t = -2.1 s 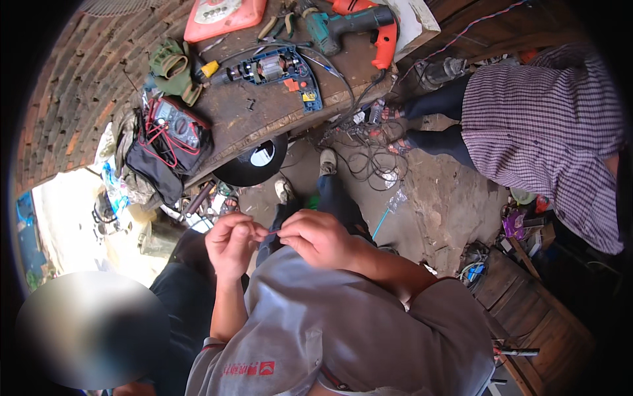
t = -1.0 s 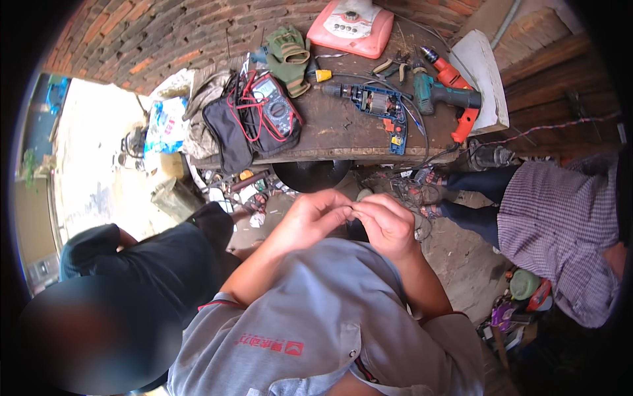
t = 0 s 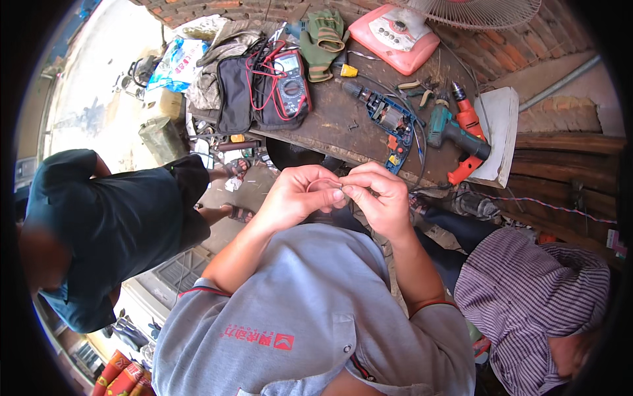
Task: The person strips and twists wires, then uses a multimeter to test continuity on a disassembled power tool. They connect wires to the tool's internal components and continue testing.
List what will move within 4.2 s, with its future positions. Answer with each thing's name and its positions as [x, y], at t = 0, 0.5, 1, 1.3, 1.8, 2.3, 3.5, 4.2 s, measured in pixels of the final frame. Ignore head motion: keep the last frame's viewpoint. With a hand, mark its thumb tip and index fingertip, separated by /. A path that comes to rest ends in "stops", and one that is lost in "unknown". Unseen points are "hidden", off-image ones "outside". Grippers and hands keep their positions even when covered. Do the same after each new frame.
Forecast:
short red and blue wires: [324, 181] [298, 161] [238, 162] [246, 154] [282, 150] [283, 145] hidden hidden
red and black multimeter probes: [274, 51] [274, 51] [274, 52] [274, 52] [361, 50] [356, 71] [402, 99] [402, 111]
yellow plug with power cord: [348, 71] [348, 71] [348, 71] [348, 71] [348, 71] [348, 71] [376, 106] [370, 114]
left hand: [339, 192]/[341, 187] [308, 166]/[312, 165] [253, 155]/[256, 155] [258, 151]/[261, 151] [296, 151]/[299, 150] [298, 144]/[301, 142] [372, 124]/[375, 120] [367, 135]/[371, 130]
right hand: [348, 186]/[343, 180] [312, 171]/[311, 154] [268, 54]/[288, 53] [270, 61]/[281, 57] [352, 55]/[353, 52] [354, 74]/[358, 69] [396, 103]/[399, 99] [414, 116]/[408, 109]

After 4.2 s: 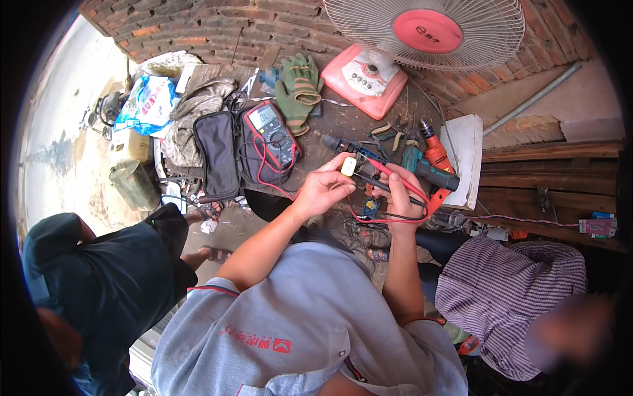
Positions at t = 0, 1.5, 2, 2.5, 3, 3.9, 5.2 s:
short red and blue wires: hidden hidden hidden hidden [273, 205] [330, 182] [323, 211]
red and black multimeter probes: [386, 175] [377, 178] [380, 169] [363, 140] [265, 87] [272, 99] [272, 99]
yellow plug with power cord: [349, 166] [350, 173] [329, 140] [327, 123] stops
left hand: [350, 190]/[354, 186] [351, 197]/[353, 191] [338, 159]/[339, 156] [296, 139]/[301, 136] [266, 190]/[271, 186] [325, 205]/[336, 209] [306, 227]/[313, 233]
right hand: [394, 174]/[388, 166] [387, 170]/[378, 169] [395, 163]/[387, 160] [367, 131]/[361, 131] [264, 96]/[276, 88] [328, 223]/[330, 212] [376, 192]/[351, 192]

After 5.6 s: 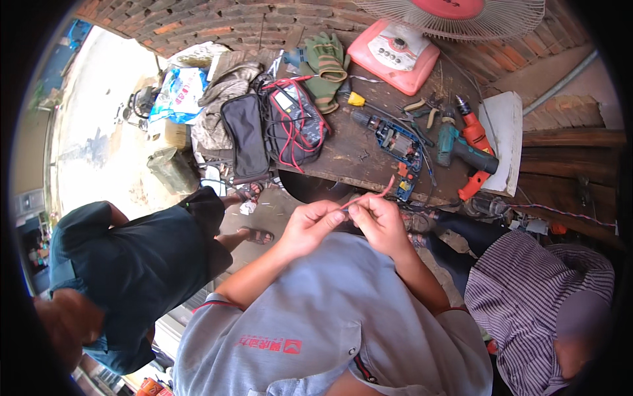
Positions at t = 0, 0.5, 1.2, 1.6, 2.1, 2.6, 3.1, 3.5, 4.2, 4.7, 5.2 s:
short red and blue wires: [362, 198] [348, 221] [362, 204] [370, 211] [364, 211] [375, 229] [376, 232] [371, 246] [373, 233] [377, 228] [387, 233]
left hand: [341, 215]/[347, 215] [340, 230]/[344, 229] [352, 214]/[353, 218] [365, 223]/[368, 230] [374, 236]/[368, 232] [383, 249]/[379, 250] [376, 254]/[373, 251] [374, 252]/[374, 247] [393, 250]/[392, 247] [404, 251]/[405, 249] [411, 255]/[411, 254]
right hand: [352, 205]/[349, 210] [357, 218]/[354, 232] [388, 213]/[386, 203] [383, 223]/[382, 217] [385, 232]/[388, 229] [394, 243]/[396, 242] [385, 252]/[390, 254] [393, 244]/[387, 261] [413, 251]/[416, 249] [427, 249]/[424, 240] [424, 250]/[418, 251]

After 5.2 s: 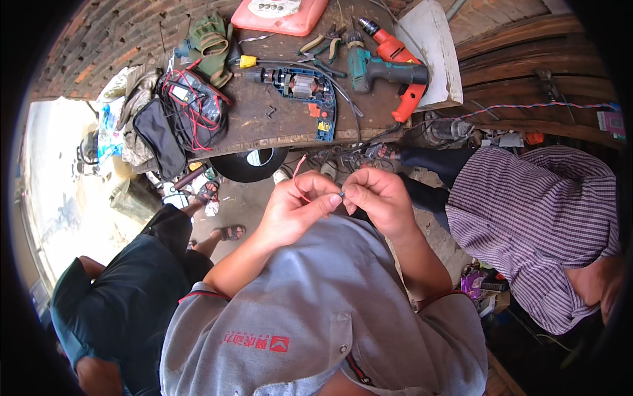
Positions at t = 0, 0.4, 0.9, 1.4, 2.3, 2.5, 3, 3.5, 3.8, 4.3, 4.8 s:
short red and blue wires: [297, 181] [292, 167] [287, 147] [303, 122] [306, 123] [303, 123] [304, 122] [303, 122] [303, 121] [305, 118] [305, 116]
left hand: [336, 199]/[338, 198] [328, 180]/[328, 178] [314, 153]/[312, 154] [324, 125]/[323, 130] [323, 128]/[318, 131] [321, 127]/[318, 131] [321, 127]/[317, 132] [321, 127]/[317, 132] [322, 126]/[317, 131] [322, 126]/[315, 123] [322, 127]/[316, 124]
right hand: [349, 188]/[344, 192] [346, 167]/[344, 158] [335, 126]/[323, 110] [335, 111]/[327, 95] [331, 121]/[324, 104] [332, 120]/[324, 102] [331, 121]/[324, 104] [331, 121]/[324, 104] [332, 121]/[324, 103] [334, 122]/[325, 105] [359, 119]/[363, 112]

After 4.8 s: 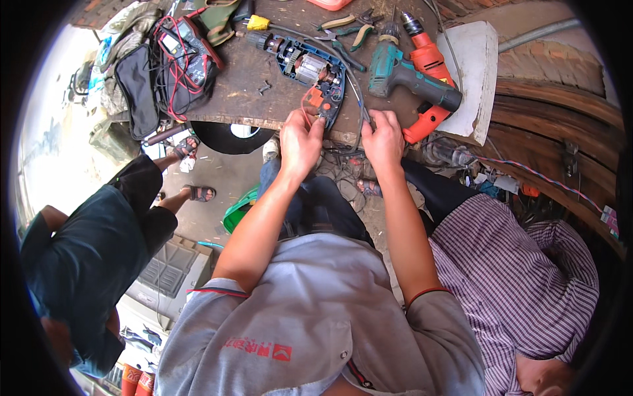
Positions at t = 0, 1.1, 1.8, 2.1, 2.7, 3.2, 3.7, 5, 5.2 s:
small blue-handled screwdriver: [367, 116] [350, 125] [343, 114] [346, 126] [350, 129] [349, 127] [356, 133] [359, 137] [354, 136]
left hand: [319, 120]/[314, 115] [325, 124]/[318, 127] stops
right hand: [364, 122]/[371, 116] [360, 135]/[362, 125] [354, 121]/[350, 111] [358, 138]/[355, 127] [347, 128]/[358, 124] [350, 130]/[366, 135] [346, 130]/[361, 128] [352, 136]/[361, 132] [347, 131]/[357, 130]

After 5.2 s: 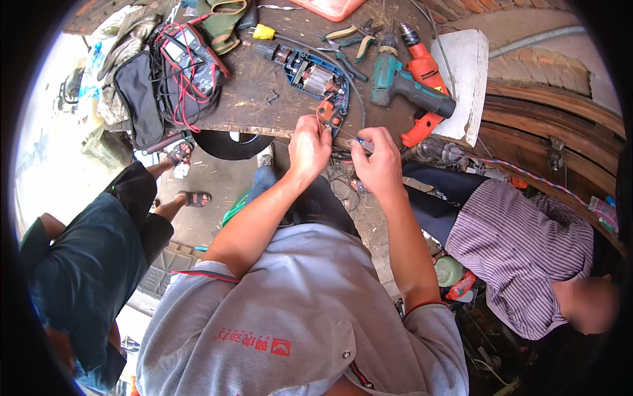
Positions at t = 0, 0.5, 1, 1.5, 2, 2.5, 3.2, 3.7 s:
short red and blue wires: [318, 113] [317, 112] [316, 111] [316, 111] [315, 107] [323, 109] [332, 109] [335, 111]
small blue-handled screwdriver: [360, 142] [360, 145] [358, 146] [358, 147] [358, 148] [356, 149] [346, 137] [342, 132]
left hand: [328, 130]/[320, 132] [326, 130]/[319, 129] [326, 130]/[319, 131] [325, 131]/[318, 129] [332, 128]/[316, 121] [329, 127]/[317, 119] [333, 128]/[323, 119] [333, 129]/[324, 121]
right hand: [354, 137]/[362, 137] [351, 142]/[359, 139] [352, 145]/[359, 140] [353, 142]/[357, 143] [351, 146]/[357, 143] [352, 148]/[355, 142] [350, 143]/[345, 135] [350, 150]/[346, 130]

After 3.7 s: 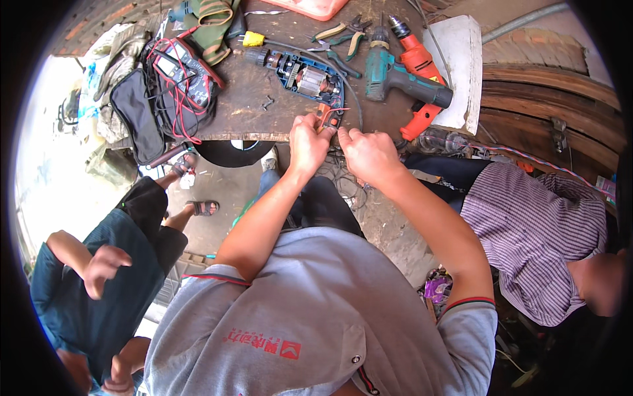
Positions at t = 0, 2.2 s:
small blue-handled screwdriver: [340, 131] [378, 113]
left hand: [331, 129]/[322, 121] [321, 137]/[312, 110]
right hand: [350, 148]/[345, 129] [375, 121]/[373, 109]

